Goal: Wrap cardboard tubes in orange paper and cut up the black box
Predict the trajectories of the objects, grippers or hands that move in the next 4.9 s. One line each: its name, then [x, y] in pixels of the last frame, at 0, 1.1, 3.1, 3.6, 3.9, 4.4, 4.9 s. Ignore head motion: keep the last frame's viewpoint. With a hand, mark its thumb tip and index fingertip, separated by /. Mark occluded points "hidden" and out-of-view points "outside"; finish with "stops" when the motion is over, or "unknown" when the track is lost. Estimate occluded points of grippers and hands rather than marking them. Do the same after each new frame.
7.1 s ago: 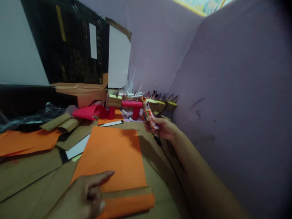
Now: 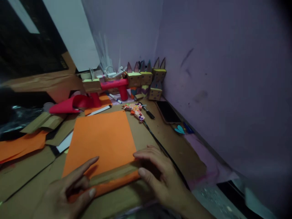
orange paper sheet: [101, 145] [97, 147] [106, 142] [107, 143] [103, 144] [101, 146] [99, 150]
brown cardboard tube: [114, 173] [115, 174] hidden hidden hidden [127, 175] [111, 180]
right hand: [139, 169]/[133, 157] [120, 180]/[120, 159] [129, 139]/[125, 139] [129, 139]/[125, 138] [129, 139]/[124, 139] [134, 183]/[132, 174] [137, 175]/[129, 173]

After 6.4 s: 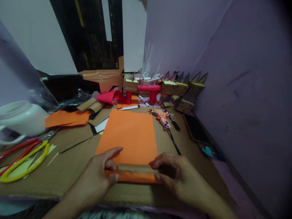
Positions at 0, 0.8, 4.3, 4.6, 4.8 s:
floral hot glue gun: [162, 116] [160, 115] hidden hidden [180, 180]
right hand: [158, 176]/[152, 170] [158, 122]/[165, 124] unknown

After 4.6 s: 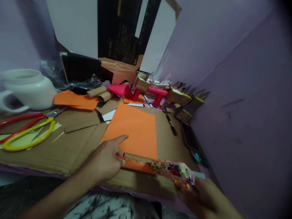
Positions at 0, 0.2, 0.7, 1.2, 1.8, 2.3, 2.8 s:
floral hot glue gun: hidden [178, 174] [188, 176] [192, 177] [172, 117] [162, 114] [162, 114]
left hand: [121, 160]/[126, 137] [122, 160]/[126, 137] [124, 158]/[125, 136] [125, 158]/[125, 136] [125, 156]/[124, 136] [126, 157]/[124, 137] [128, 156]/[123, 137]

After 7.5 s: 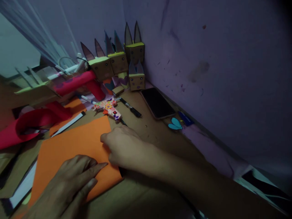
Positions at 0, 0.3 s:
orange paper sheet: [73, 149] [58, 158]
left hand: [93, 181]/[105, 169] [92, 181]/[101, 178]
right hand: [110, 150]/[108, 149] [92, 180]/[84, 154]

